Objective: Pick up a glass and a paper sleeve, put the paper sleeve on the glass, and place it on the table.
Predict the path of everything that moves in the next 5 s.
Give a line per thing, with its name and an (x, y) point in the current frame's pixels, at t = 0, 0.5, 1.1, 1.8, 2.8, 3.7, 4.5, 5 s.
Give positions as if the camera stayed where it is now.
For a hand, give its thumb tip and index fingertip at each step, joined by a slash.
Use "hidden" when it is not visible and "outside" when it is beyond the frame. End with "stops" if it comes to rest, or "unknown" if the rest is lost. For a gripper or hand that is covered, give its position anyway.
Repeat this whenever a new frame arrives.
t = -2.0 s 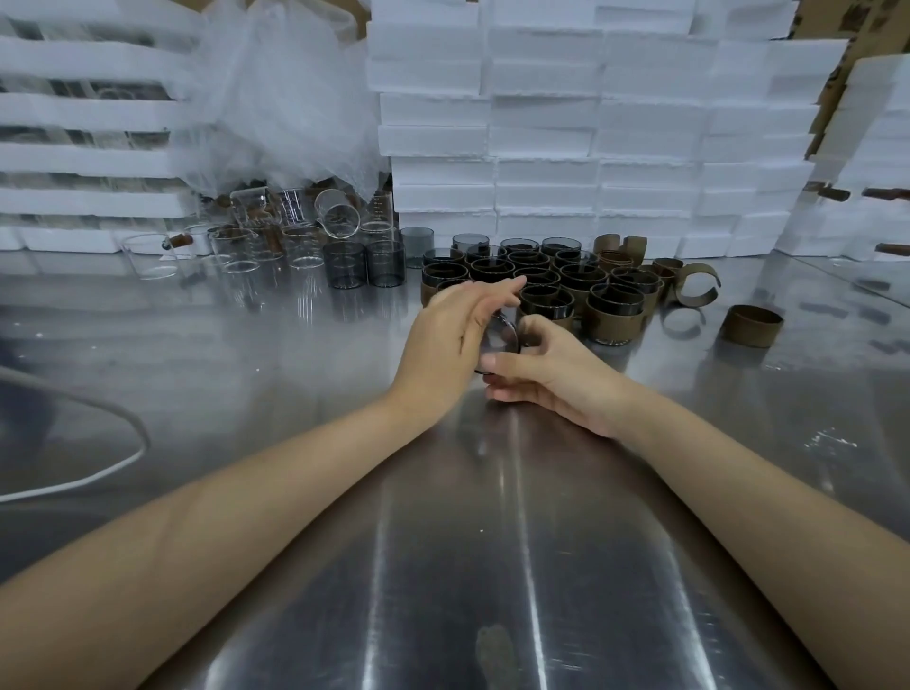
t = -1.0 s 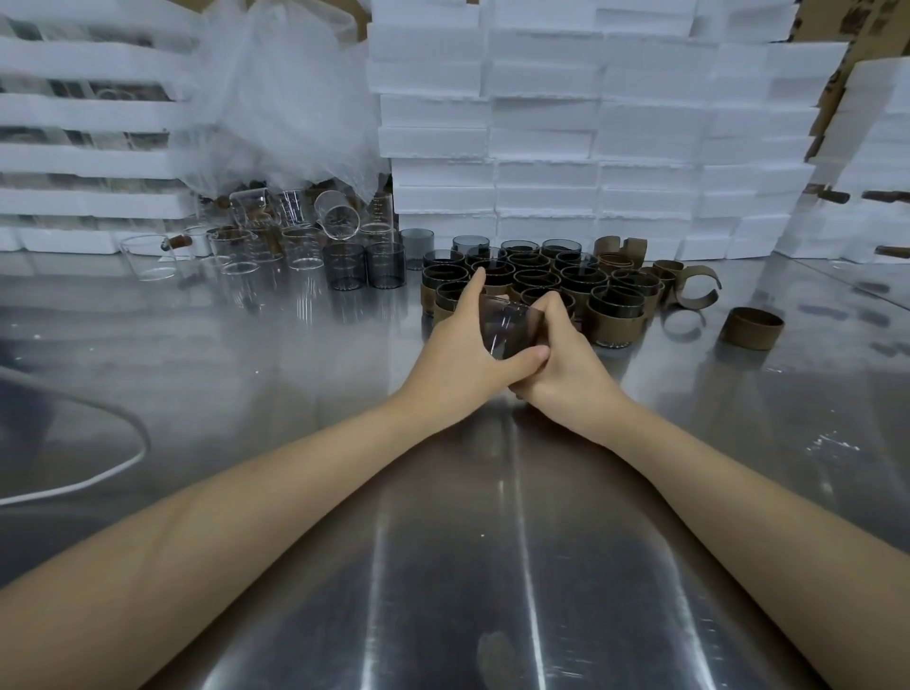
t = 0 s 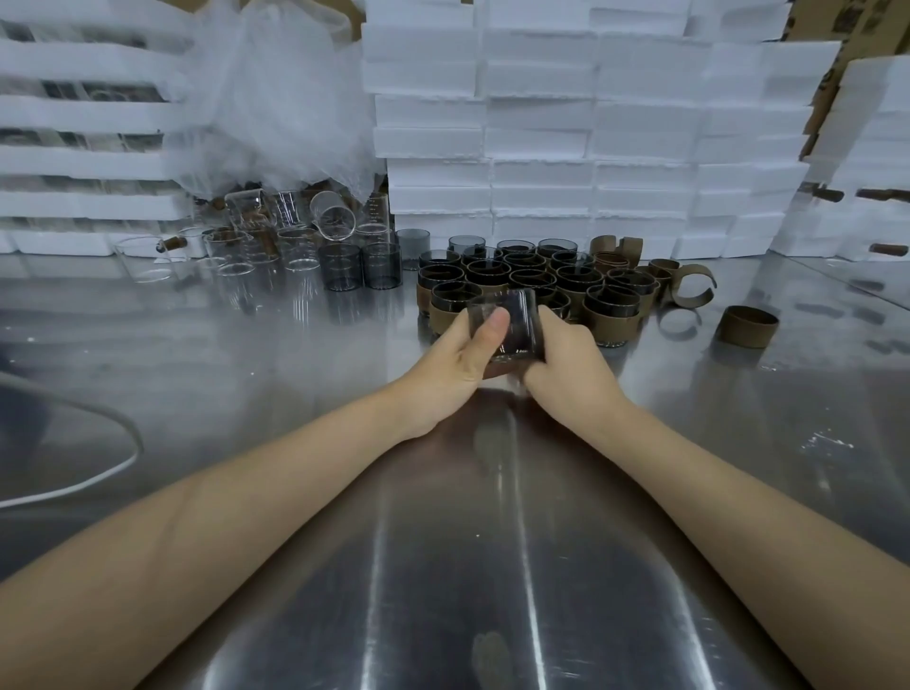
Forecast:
smoky gray glass: (506, 326) (472, 305) (477, 300) (523, 322) (514, 310) (498, 331) (508, 329) (528, 346)
brown paper sleeve: (746, 326) (746, 326) (746, 326) (746, 326) (746, 326) (725, 264) (541, 307) (534, 327)
left hand: (503, 298)/(515, 311) (479, 297)/(482, 296) (480, 284)/(472, 299) (525, 335)/(528, 280) (515, 313)/(502, 278) (501, 311)/(514, 302) (504, 320)/(497, 315) (526, 322)/(519, 317)
right hand: (529, 359)/(514, 333) (483, 379)/(493, 263) (481, 385)/(477, 342) (512, 345)/(531, 330) (586, 315)/(564, 289) (706, 276)/(715, 287) (547, 310)/(522, 294) (533, 298)/(518, 281)

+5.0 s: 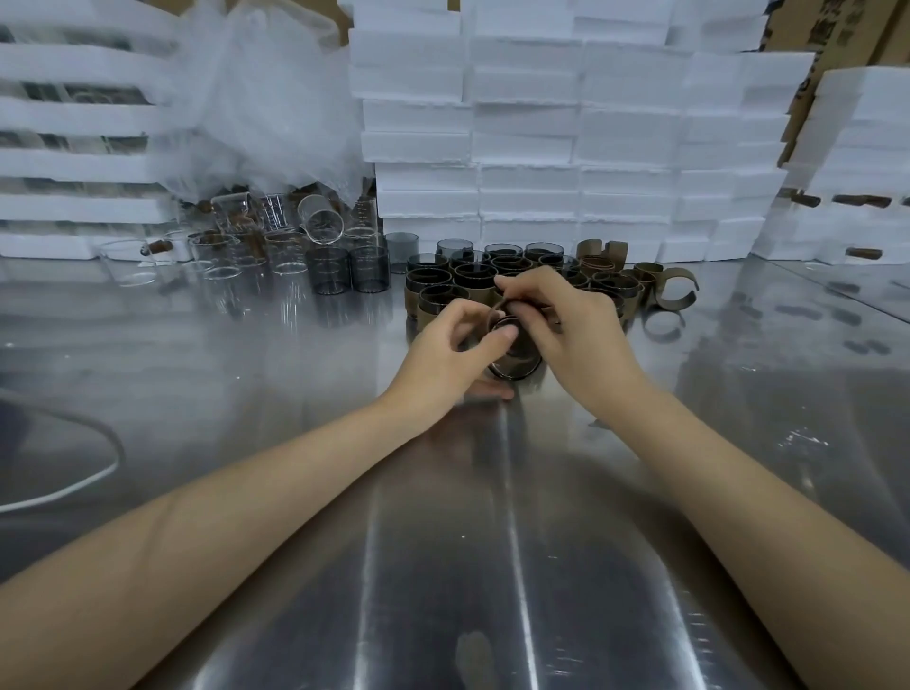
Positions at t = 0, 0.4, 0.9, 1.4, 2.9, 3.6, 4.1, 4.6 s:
smoky gray glass: (513, 349) (502, 331) (500, 330) (499, 335) (509, 303) (486, 324) (479, 335) (482, 340)
brown paper sleeve: (518, 330) (502, 323) (501, 328) (499, 333) (509, 312) (486, 326) (478, 335) (482, 347)
left hand: (511, 325)/(504, 320) (495, 324)/(492, 314) (491, 336)/(503, 308) (484, 344)/(497, 307) (471, 296)/(493, 292) (484, 361)/(480, 296) (475, 372)/(473, 309) (473, 356)/(467, 299)
right hand: (517, 301)/(503, 285) (506, 321)/(506, 274) (527, 328)/(486, 305) (525, 333)/(496, 297) (539, 268)/(504, 264) (497, 375)/(494, 280) (476, 359)/(487, 305) (513, 356)/(496, 310)

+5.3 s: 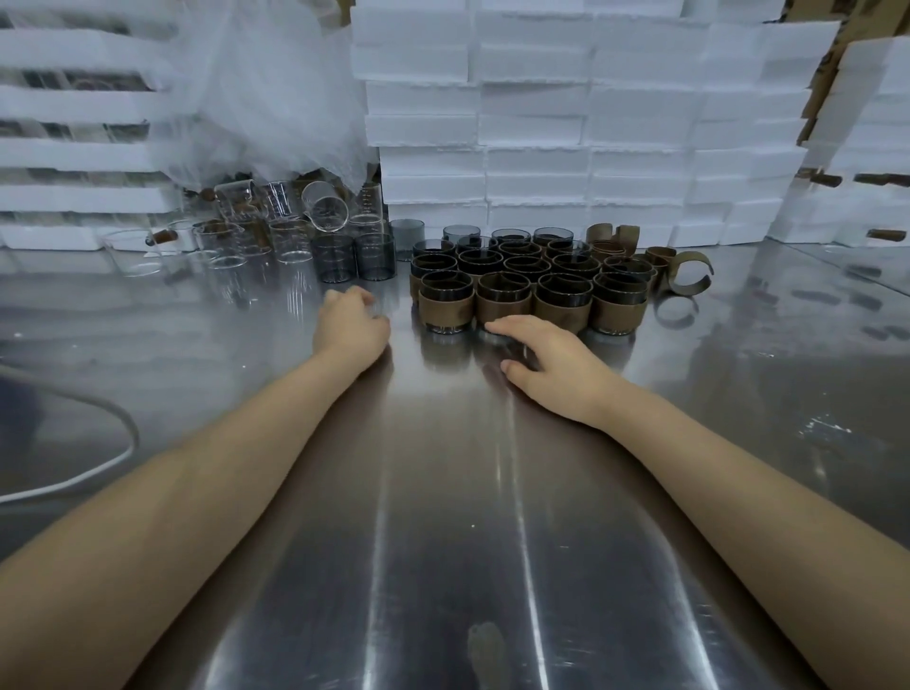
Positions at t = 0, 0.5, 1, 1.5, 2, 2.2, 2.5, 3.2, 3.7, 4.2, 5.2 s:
smoky gray glass: (375, 255) (375, 255) (375, 253) (389, 221) (546, 271) (537, 283) (538, 292) (519, 323) (518, 313) (537, 303) (530, 311)
left hand: (375, 314)/(367, 300) (399, 288)/(395, 282) (381, 270)/(380, 271) (401, 262)/(403, 217) (552, 315)/(509, 236) (556, 325)/(525, 258) (550, 331)/(526, 261) (513, 287)/(516, 294) (558, 342)/(518, 290) (499, 284)/(524, 259) (555, 339)/(543, 257)
right hand: (503, 360)/(487, 319) (500, 357)/(476, 338) (496, 356)/(473, 340) (518, 343)/(496, 334) (504, 316)/(542, 246) (509, 327)/(530, 262) (506, 335)/(524, 271) (503, 362)/(504, 291) (507, 358)/(509, 289) (513, 364)/(519, 288) (542, 258)/(490, 306)

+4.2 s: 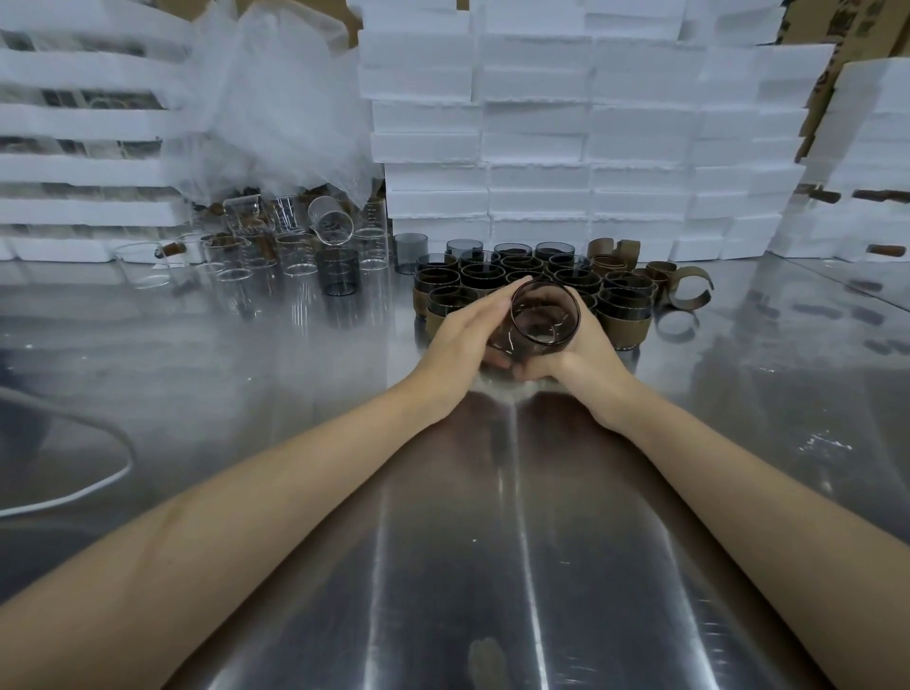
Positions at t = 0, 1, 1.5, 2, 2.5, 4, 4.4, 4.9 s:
smoky gray glass: (537, 322) (532, 330) (518, 337) (516, 332) (499, 335) (521, 321) (519, 321) (489, 308)
left hand: (501, 300)/(525, 275) (556, 354)/(544, 274) (506, 296)/(538, 295) (560, 348)/(543, 303) (489, 277)/(525, 306) (497, 279)/(538, 306) (547, 319)/(553, 327) (524, 294)/(529, 307)
right hand: (515, 378)/(521, 303) (543, 275)/(492, 322) (528, 293)/(490, 339) (535, 291)/(488, 326) (520, 299)/(474, 327) (516, 375)/(526, 315) (546, 338)/(517, 270) (528, 348)/(499, 248)

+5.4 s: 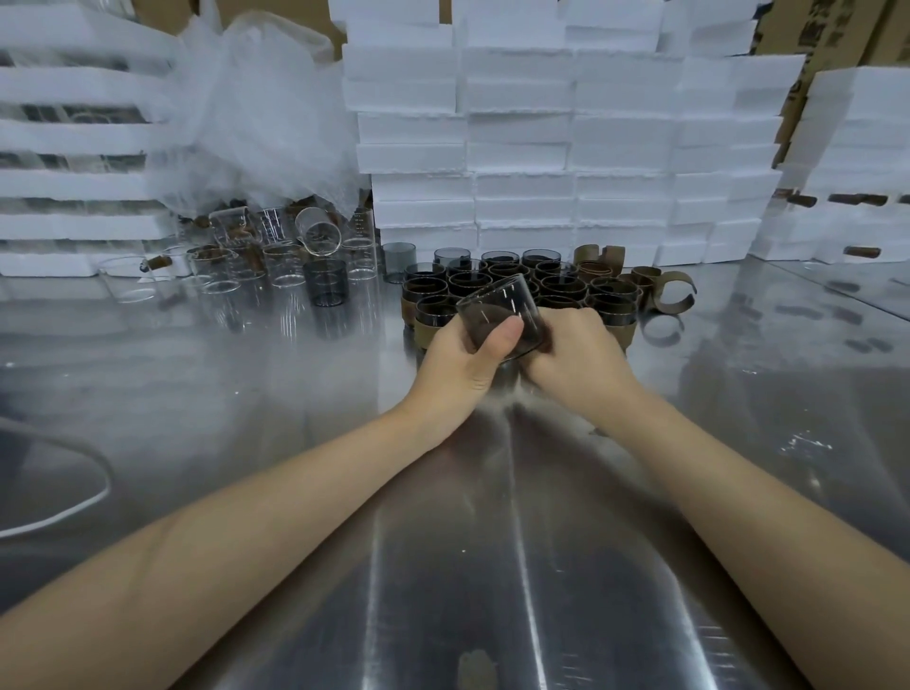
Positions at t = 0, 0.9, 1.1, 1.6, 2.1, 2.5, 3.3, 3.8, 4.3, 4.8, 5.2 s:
smoky gray glass: (502, 319) (501, 337) (500, 328) (518, 344) (496, 332) (489, 328) (498, 327) (513, 331) (525, 343) (517, 349) (519, 349)
brown paper sleeve: (674, 293) (674, 293) (665, 284) (650, 280) (700, 258) (504, 299) (512, 306) (512, 317) (531, 327) (524, 335) (522, 343)
left hand: (520, 317)/(523, 319) (499, 300)/(497, 309) (532, 341)/(497, 300) (537, 344)/(516, 290) (504, 318)/(498, 284) (494, 310)/(492, 282) (483, 322)/(501, 291) (508, 298)/(529, 302) (517, 328)/(534, 309) (504, 357)/(537, 326) (501, 361)/(534, 322)
right hand: (521, 347)/(532, 359) (654, 328)/(642, 300) (645, 325)/(639, 284) (663, 307)/(662, 295) (673, 282)/(688, 272) (531, 325)/(525, 314) (530, 336)/(515, 333) (561, 327)/(532, 325) (537, 306)/(535, 330) (534, 311)/(533, 336) (539, 318)/(512, 318)

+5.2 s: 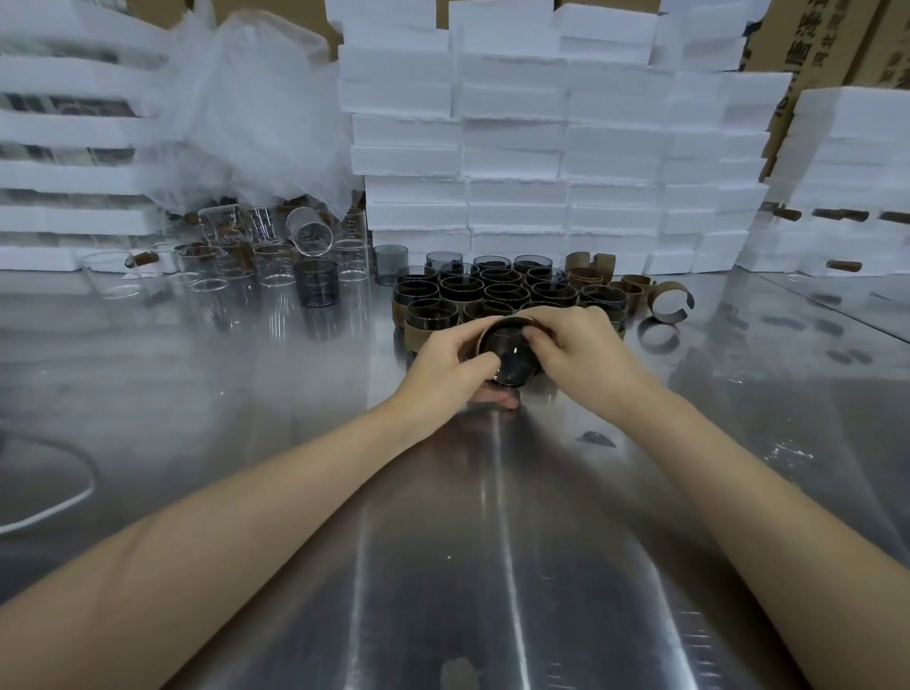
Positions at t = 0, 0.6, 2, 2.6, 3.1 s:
smoky gray glass: (509, 354) (503, 320) (512, 319) (506, 338) (511, 369)
brown paper sleeve: (510, 349) (503, 318) (511, 314) (506, 341) (509, 374)
left hand: (490, 366)/(524, 327) (482, 306)/(502, 292) (514, 362)/(476, 305) (506, 380)/(475, 327) (503, 401)/(492, 350)
right hand: (529, 323)/(502, 323) (534, 283)/(507, 311) (514, 360)/(531, 293) (502, 373)/(540, 322) (500, 387)/(549, 356)

